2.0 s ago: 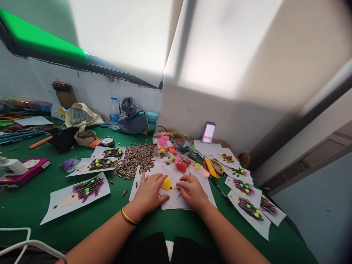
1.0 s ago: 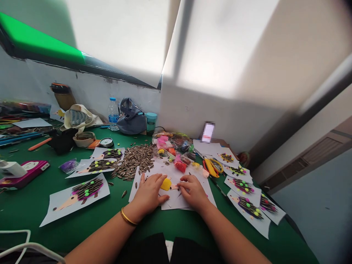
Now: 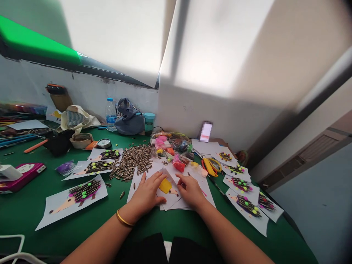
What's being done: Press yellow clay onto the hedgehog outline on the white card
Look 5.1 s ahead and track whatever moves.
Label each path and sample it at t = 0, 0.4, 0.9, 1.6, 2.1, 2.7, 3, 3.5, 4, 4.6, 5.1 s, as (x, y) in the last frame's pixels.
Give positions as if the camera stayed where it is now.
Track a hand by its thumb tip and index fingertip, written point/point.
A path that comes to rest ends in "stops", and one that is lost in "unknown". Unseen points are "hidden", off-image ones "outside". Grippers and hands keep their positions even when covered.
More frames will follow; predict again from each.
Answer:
white card with yellow clay hedgehog: (165, 187) (165, 186) (179, 167) (177, 184) stops
left hand: (163, 197)/(166, 176) (161, 197)/(164, 175) (168, 173)/(168, 168) (165, 173)/(167, 170) (168, 190)/(168, 186) (167, 190)/(170, 184) (169, 188)/(171, 182) (169, 193)/(171, 183) stops
right hand: (180, 186)/(175, 176) (180, 186)/(175, 185) (189, 172)/(188, 171) (190, 182)/(188, 173) (191, 186)/(188, 173) (191, 186)/(187, 173) (191, 186)/(187, 173) (178, 193)/(172, 187) (177, 192)/(171, 187) (177, 191)/(171, 183) (179, 188)/(175, 179)

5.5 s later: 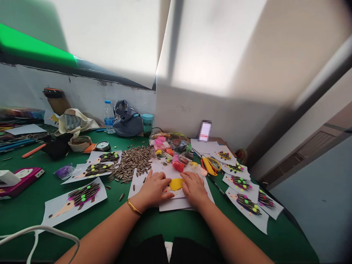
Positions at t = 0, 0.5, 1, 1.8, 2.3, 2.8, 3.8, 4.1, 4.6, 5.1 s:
left hand: (173, 197)/(173, 183) (169, 201)/(172, 182) (169, 202)/(172, 182) (169, 201)/(172, 184) (169, 201)/(172, 183) (169, 202)/(171, 183) (169, 201)/(172, 183) (169, 201)/(172, 183) (171, 201)/(173, 182) (170, 183)/(173, 176)
right hand: (184, 184)/(180, 174) (184, 187)/(178, 180) (182, 188)/(177, 181) (175, 197)/(169, 191) (175, 196)/(169, 190) (180, 195)/(173, 193) (186, 191)/(178, 185) (187, 189)/(180, 182) (190, 185)/(185, 174) (187, 184)/(182, 174)

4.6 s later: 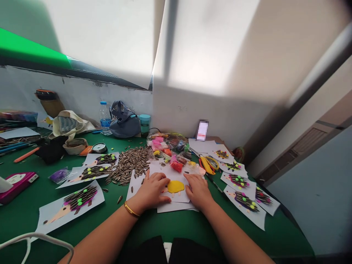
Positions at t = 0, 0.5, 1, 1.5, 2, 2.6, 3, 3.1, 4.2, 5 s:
white card with yellow clay hedgehog: (174, 188) (172, 192) (170, 194) (171, 197) (169, 201) (167, 203) (167, 203) (167, 203) (166, 202) (169, 205)
left hand: (169, 202)/(171, 182) (168, 184)/(171, 177) (170, 182)/(167, 186) (172, 185)/(169, 190) (174, 187)/(169, 192) (174, 187)/(169, 192) (175, 188)/(171, 193) (175, 188)/(172, 193) (176, 185)/(173, 190) (177, 192)/(170, 196)
right hand: (189, 185)/(184, 174) (185, 184)/(180, 174) (181, 186)/(180, 172) (181, 185)/(180, 171) (180, 188)/(177, 174) (180, 188)/(176, 175) (180, 188)/(177, 174) (179, 189)/(176, 174) (177, 191)/(178, 173) (178, 189)/(177, 172)

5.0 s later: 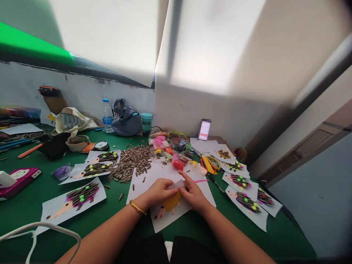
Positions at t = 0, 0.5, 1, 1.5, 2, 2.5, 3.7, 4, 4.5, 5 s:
white card with yellow clay hedgehog: (170, 204) (170, 203) (171, 203) (172, 203) (175, 198) (178, 193) stops
left hand: (179, 191)/(171, 194) (179, 190)/(172, 194) (178, 185)/(172, 192) (177, 186)/(173, 192) (176, 186)/(172, 191) (175, 188)/(172, 189) (172, 183)/(172, 179) (166, 177)/(167, 170) (174, 201)/(172, 185) (173, 201)/(172, 185)
right hand: (180, 187)/(179, 171) (180, 187)/(179, 171) (181, 186)/(179, 172) (181, 188)/(179, 173) (185, 183)/(183, 170) (189, 178)/(186, 169) (189, 178)/(187, 171) (192, 182)/(190, 181) (182, 191)/(173, 184) (179, 192)/(170, 186)

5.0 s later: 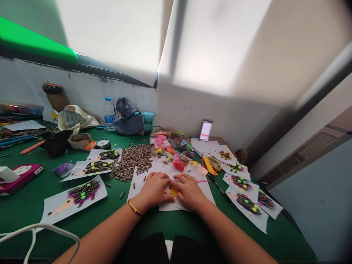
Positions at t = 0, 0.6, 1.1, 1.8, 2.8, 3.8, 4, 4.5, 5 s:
single sunflower seed: hidden hidden hidden hidden hidden hidden hidden (177, 171) (172, 179)
left hand: (174, 201)/(172, 185) (174, 201)/(173, 185) (174, 201)/(172, 185) (174, 201)/(172, 185) (174, 201)/(175, 184) (177, 203)/(186, 192) (177, 198)/(183, 187) (175, 183)/(174, 179) (172, 179)/(170, 183)
right hand: (179, 191)/(170, 186) (181, 193)/(171, 188) (180, 192)/(171, 187) (180, 192)/(170, 186) (186, 191)/(175, 184) (193, 175)/(189, 173) (191, 171)/(189, 173) (180, 173)/(176, 170) (175, 181)/(173, 181)

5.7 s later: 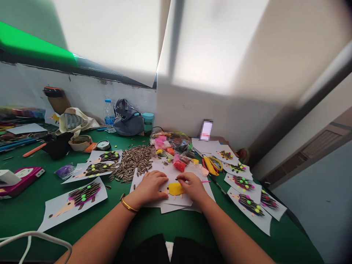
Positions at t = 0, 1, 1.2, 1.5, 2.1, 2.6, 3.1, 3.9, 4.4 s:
single sunflower seed: (177, 180) (171, 188) stops
left hand: (167, 197)/(170, 181) (169, 198)/(170, 183) (169, 198)/(170, 182) (169, 198)/(170, 183) (169, 198)/(170, 183) (170, 198)/(170, 184) (171, 193)/(171, 180) (151, 160)/(151, 162) (147, 151)/(148, 156)
right hand: (180, 180)/(176, 179) (173, 185)/(172, 186) (174, 186)/(172, 187) (174, 186)/(173, 188) (175, 188)/(171, 185) (173, 187)/(172, 188) (178, 181)/(175, 177) (184, 176)/(180, 173) (182, 176)/(179, 174)

